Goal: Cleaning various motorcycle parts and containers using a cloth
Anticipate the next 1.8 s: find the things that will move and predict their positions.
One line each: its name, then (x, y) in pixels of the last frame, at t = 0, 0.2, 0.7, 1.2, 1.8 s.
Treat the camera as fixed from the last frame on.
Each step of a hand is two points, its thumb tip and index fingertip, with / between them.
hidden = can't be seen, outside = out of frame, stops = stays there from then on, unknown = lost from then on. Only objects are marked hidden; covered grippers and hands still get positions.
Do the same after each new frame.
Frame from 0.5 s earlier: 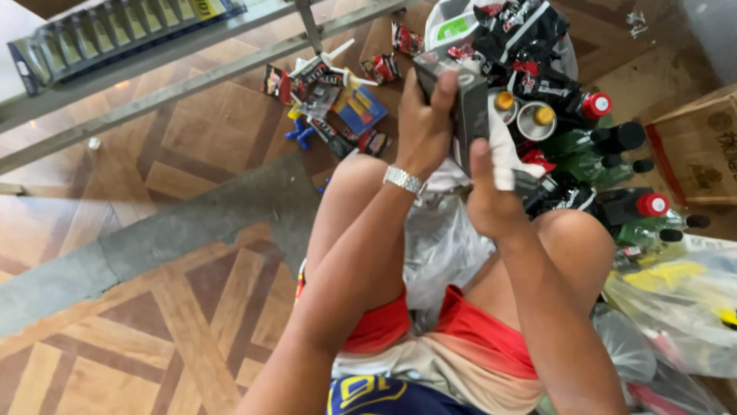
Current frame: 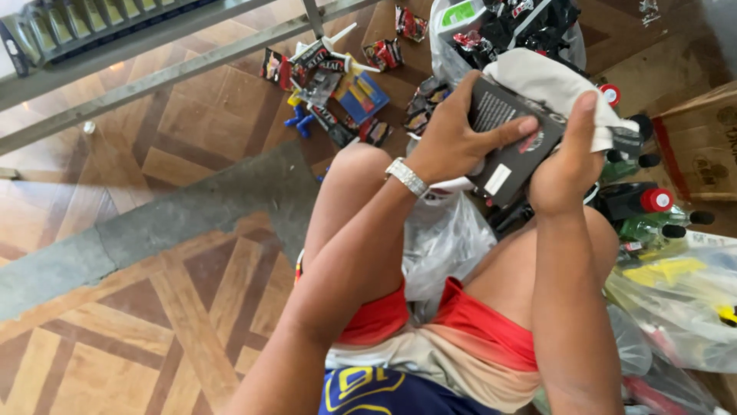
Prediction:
dark gray product box: (512, 138) (507, 102) (496, 103) (492, 99) (470, 33)
white cloth: (550, 88) (494, 168) (588, 100) (557, 102) (482, 84)
left hand: (523, 124)/(495, 105) (488, 83)/(475, 66) (481, 102)/(475, 97) (497, 92)/(489, 82) (419, 52)/(441, 42)
right hand: (591, 104)/(547, 81) (584, 86)/(529, 74) (541, 94)/(528, 94) (509, 102)/(496, 125) (443, 150)/(450, 91)

